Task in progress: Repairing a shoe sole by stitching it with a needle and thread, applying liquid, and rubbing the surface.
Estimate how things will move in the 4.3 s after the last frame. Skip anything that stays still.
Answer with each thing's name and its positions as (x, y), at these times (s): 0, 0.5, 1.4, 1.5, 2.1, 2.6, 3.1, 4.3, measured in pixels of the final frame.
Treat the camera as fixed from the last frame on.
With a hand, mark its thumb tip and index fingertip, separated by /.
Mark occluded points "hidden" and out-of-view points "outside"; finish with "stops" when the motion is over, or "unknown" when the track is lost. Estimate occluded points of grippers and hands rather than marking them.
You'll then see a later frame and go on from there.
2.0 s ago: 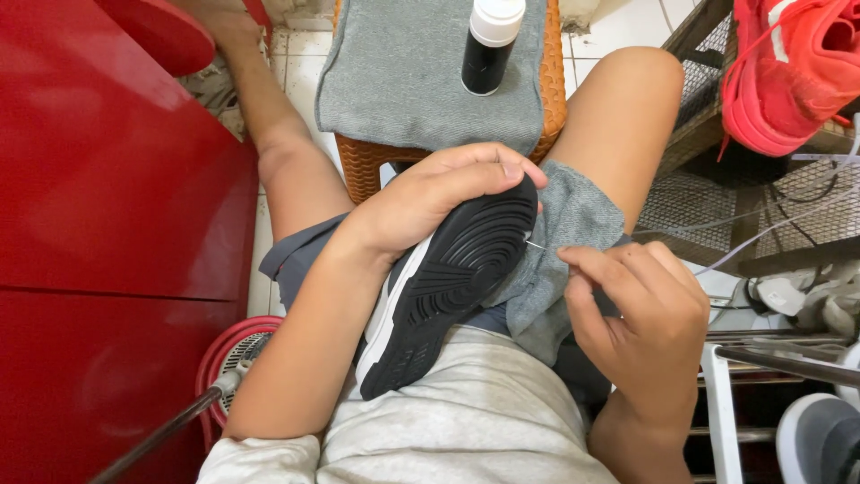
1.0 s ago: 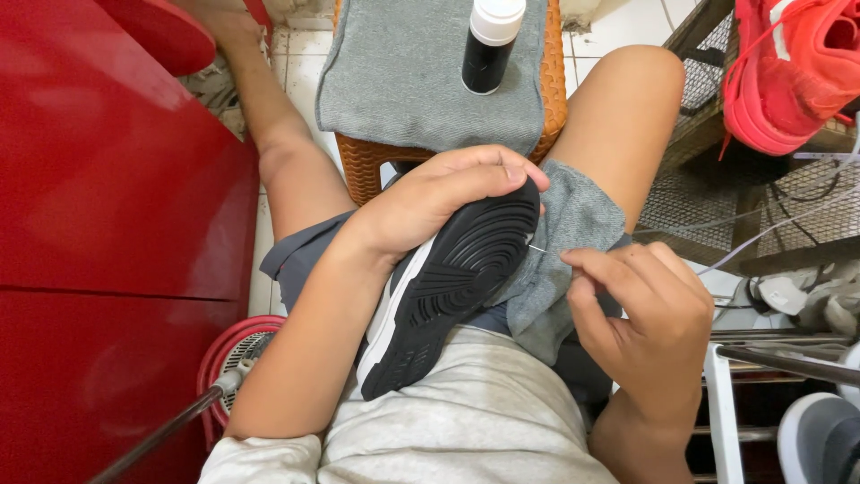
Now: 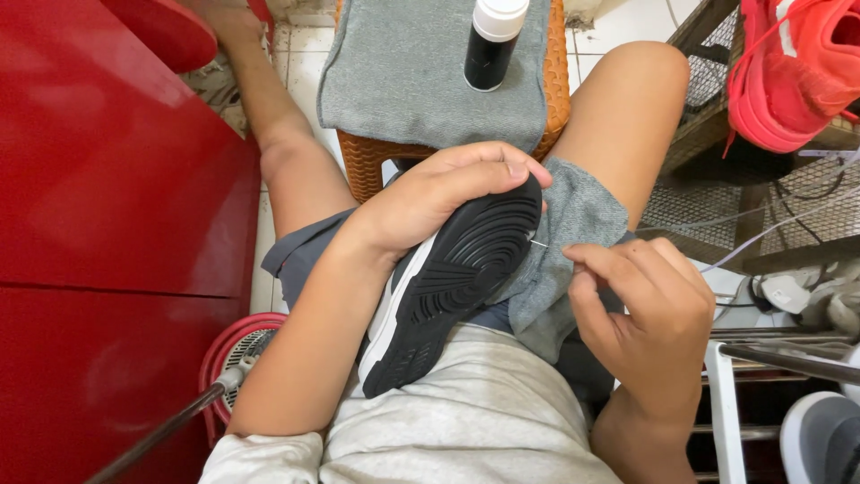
left hand: (525, 172)/(549, 183) (525, 170)/(549, 182) (518, 166)/(545, 177) (517, 164)/(544, 176) (515, 162)/(542, 173) (512, 157)/(539, 170) (517, 162)/(543, 175) (521, 167)/(545, 178)
right hand: (592, 253)/(569, 256) (592, 254)/(566, 257) (581, 251)/(563, 252) (580, 252)/(561, 253) (574, 249)/(559, 250) (574, 247)/(558, 245) (582, 250)/(558, 244) (586, 252)/(563, 249)

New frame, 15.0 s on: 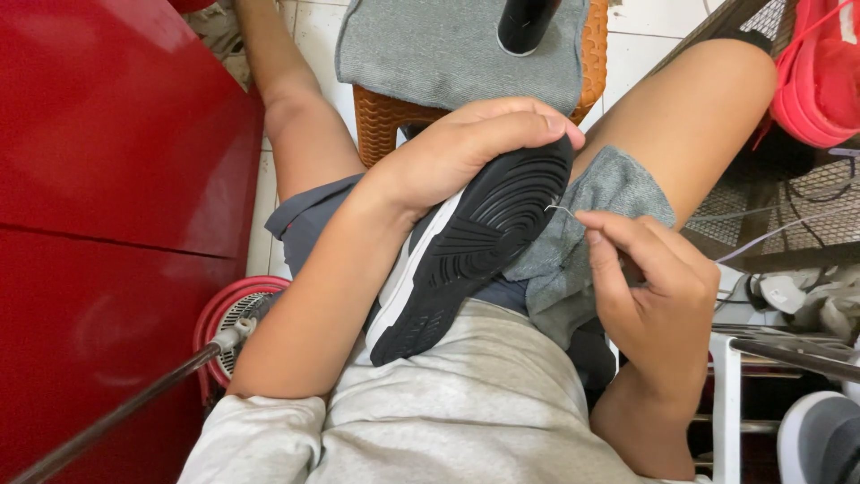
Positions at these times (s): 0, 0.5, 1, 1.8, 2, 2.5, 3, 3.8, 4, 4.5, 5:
thin metal needle tool: (575, 214) (593, 220) (579, 219) (579, 218) (580, 216) (581, 217) (579, 218) (580, 218) (578, 222) (587, 218) (581, 213)
right hand: (597, 225)/(580, 220) (611, 226)/(600, 226) (600, 227)/(585, 227) (601, 228)/(584, 225) (603, 227)/(585, 222) (609, 225)/(587, 223) (601, 224)/(583, 223) (606, 223)/(587, 225) (602, 227)/(585, 229) (610, 225)/(591, 223) (605, 220)/(586, 218)

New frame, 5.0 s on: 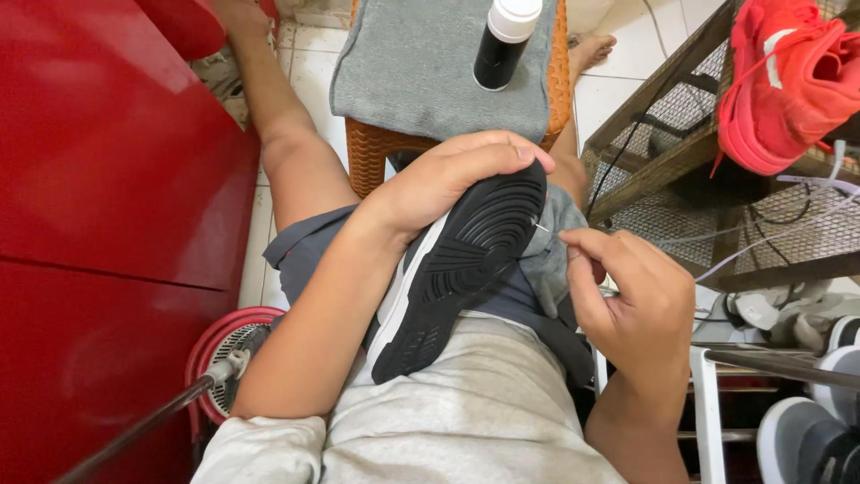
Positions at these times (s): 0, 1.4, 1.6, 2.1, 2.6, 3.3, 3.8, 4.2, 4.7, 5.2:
left hand: (528, 158)/(552, 168) (533, 155)/(548, 157) (534, 153)/(549, 158) (533, 149)/(548, 152) (528, 151)/(545, 154) (536, 155)/(551, 159) (534, 156)/(550, 160) stops

